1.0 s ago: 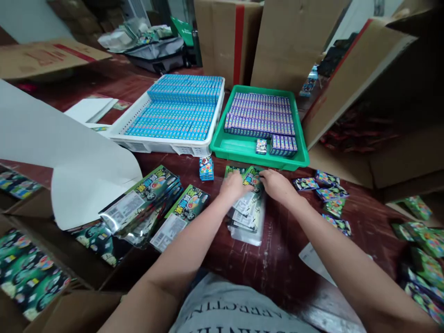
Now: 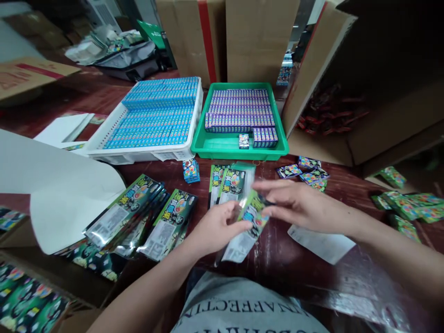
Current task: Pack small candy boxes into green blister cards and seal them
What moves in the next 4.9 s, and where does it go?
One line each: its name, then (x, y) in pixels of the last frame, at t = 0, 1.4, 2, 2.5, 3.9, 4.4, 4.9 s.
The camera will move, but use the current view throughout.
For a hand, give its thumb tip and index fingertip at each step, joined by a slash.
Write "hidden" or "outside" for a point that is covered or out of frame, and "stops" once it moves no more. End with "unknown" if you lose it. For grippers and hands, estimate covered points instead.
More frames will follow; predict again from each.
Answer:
green blister card: (246, 228) (241, 251) (241, 267) (227, 265) (204, 228) (222, 219) (233, 218)
blue candy box: hidden hidden hidden hidden (256, 229) (268, 210) hidden
purple candy box: (289, 171) (289, 171) (289, 171) (285, 173) (276, 232) (304, 223) (304, 232)
left hand: (252, 224)/(255, 210) (224, 208)/(224, 198) (232, 219)/(229, 222) (233, 228)/(231, 227) (165, 202)/(169, 206) (196, 202)/(196, 206) (203, 200)/(205, 204)
right hand: (270, 202)/(276, 197) (253, 213)/(248, 200) (245, 218)/(246, 220) (288, 175)/(279, 167) (262, 241)/(245, 213) (280, 234)/(273, 206) (293, 205)/(278, 205)

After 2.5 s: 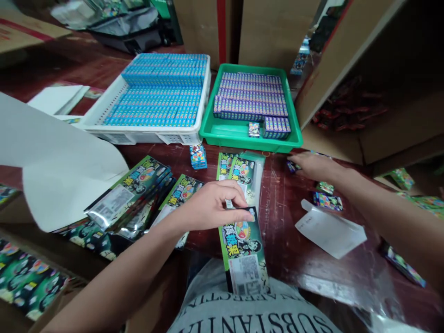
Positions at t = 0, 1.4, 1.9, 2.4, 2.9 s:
green blister card: (244, 252) (216, 214) (234, 207) (246, 207) (259, 212)
blue candy box: hidden (273, 218) (287, 200) hidden hidden
purple candy box: (294, 166) (296, 223) (328, 215) (326, 224) (316, 208)
left hand: (251, 215)/(247, 215) (178, 184)/(180, 189) (209, 187)/(206, 191) (217, 185)/(216, 190) (228, 190)/(227, 194)
right hand: (299, 167)/(289, 159) (280, 230)/(262, 202) (300, 224)/(291, 196) (314, 196)/(294, 195) (326, 186)/(314, 190)

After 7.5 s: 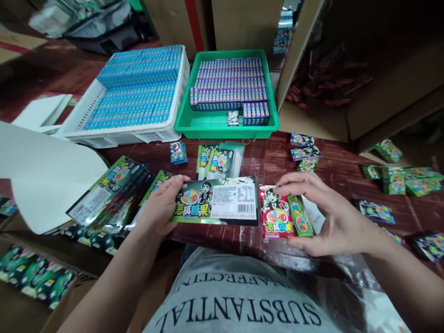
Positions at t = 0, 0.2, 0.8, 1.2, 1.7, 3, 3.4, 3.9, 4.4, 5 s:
green blister card: (215, 201) (215, 210) (215, 212) (206, 213) (203, 208) (244, 220) (236, 237) (245, 241) (259, 243) (264, 242)
white sticker sheet: (316, 215) (316, 215) (316, 215) (316, 215) (316, 215) (316, 215) (316, 215) (316, 215) (316, 215) (303, 207)
red candy box: (275, 212) (265, 213) hidden hidden hidden hidden hidden hidden hidden hidden
green candy box: (300, 216) (281, 217) (269, 219) (257, 215) (254, 216) hidden hidden hidden hidden hidden
left hand: (187, 176)/(188, 180) (187, 182)/(189, 187) (183, 185)/(187, 190) (174, 187)/(179, 192) (172, 188)/(176, 193) unknown
right hand: (288, 240)/(279, 194) (271, 240)/(261, 198) (260, 259)/(259, 209) (248, 248)/(252, 212) (250, 257)/(248, 215) (258, 200)/(254, 176) (252, 212)/(256, 198) (259, 210)/(257, 208) (279, 221)/(275, 216) (303, 222)/(306, 201)

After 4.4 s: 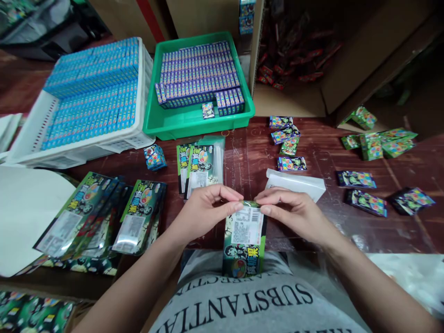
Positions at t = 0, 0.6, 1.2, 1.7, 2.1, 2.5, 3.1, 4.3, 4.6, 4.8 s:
green blister card: (244, 239) (250, 236) (255, 236) (254, 235) (251, 231) (253, 225) (250, 219) (246, 212) (243, 231) (213, 228)
white sticker sheet: (296, 186) (286, 191) (276, 192) (274, 209) (271, 204) (271, 197) (271, 197) (252, 166) (252, 167) (248, 173)
left hand: (243, 207)/(238, 205) (248, 201)/(247, 200) (270, 194)/(267, 187) (259, 183)/(251, 192) (256, 180)/(250, 190) (260, 180)/(257, 182) (255, 175)/(251, 183) (240, 167)/(238, 154) (251, 195)/(247, 169) (209, 207)/(220, 183)
right hand: (262, 211)/(258, 207) (288, 207)/(287, 185) (299, 192)/(300, 184) (293, 190)/(292, 198) (310, 182)/(304, 181) (298, 185)/(301, 189) (308, 170)/(302, 161) (258, 184)/(254, 149) (258, 199)/(253, 160) (285, 191)/(285, 166)

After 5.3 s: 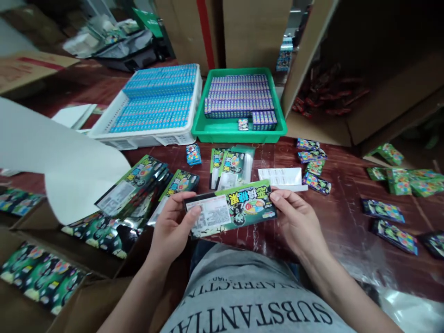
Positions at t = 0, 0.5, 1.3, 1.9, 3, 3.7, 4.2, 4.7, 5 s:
green blister card: (231, 209) (172, 215) hidden hidden hidden hidden hidden hidden hidden
green blister card: (232, 169) (232, 169) (229, 181) (225, 172) (284, 197) (233, 194) (231, 215) (233, 217) (234, 220)
left hand: (199, 207)/(194, 197) (144, 234)/(137, 224) (229, 165)/(222, 154) (227, 165)/(220, 161) unknown
right hand: (271, 195)/(271, 198) (192, 188)/(191, 194) (234, 155)/(232, 154) (246, 157)/(242, 153) (304, 202)/(291, 199) (237, 175)/(238, 178) (241, 187)/(234, 182) (237, 183)/(236, 184) (239, 188)/(237, 190)

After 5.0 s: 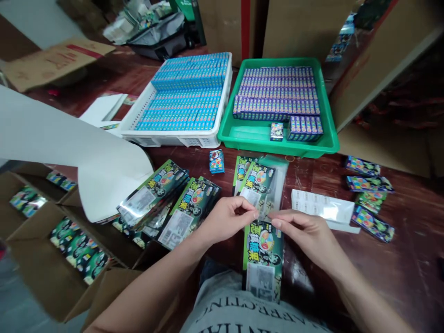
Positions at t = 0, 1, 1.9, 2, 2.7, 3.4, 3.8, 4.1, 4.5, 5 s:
green blister card: (264, 259) (260, 248) (258, 206) (264, 212) (290, 232) (314, 246) (313, 241) (315, 243) (312, 246) (305, 247)
blue candy box: hidden hidden (353, 171) (365, 221) (375, 281) (418, 270) (410, 280) (396, 292) (390, 296) hidden
purple candy box: (368, 184) (368, 184) (372, 184) (396, 235) (411, 309) outside outside (437, 322) (433, 323) (399, 286)
left hand: (260, 215)/(257, 217) (269, 215)/(271, 221) (244, 175)/(237, 175) (245, 183)/(237, 182) (270, 203)/(263, 201) (295, 209)/(286, 207) (296, 203)/(287, 202) (298, 205)/(290, 205) (298, 203)/(289, 203) (289, 212)/(283, 213)
right hand: (274, 222)/(270, 222) (275, 152)/(285, 147) (348, 188)/(357, 162) (361, 239)/(355, 198) (380, 318)/(379, 270) (404, 302)/(433, 265) (405, 317)/(415, 274) (397, 332)/(397, 278) outside/(394, 284) (382, 328)/(417, 266)

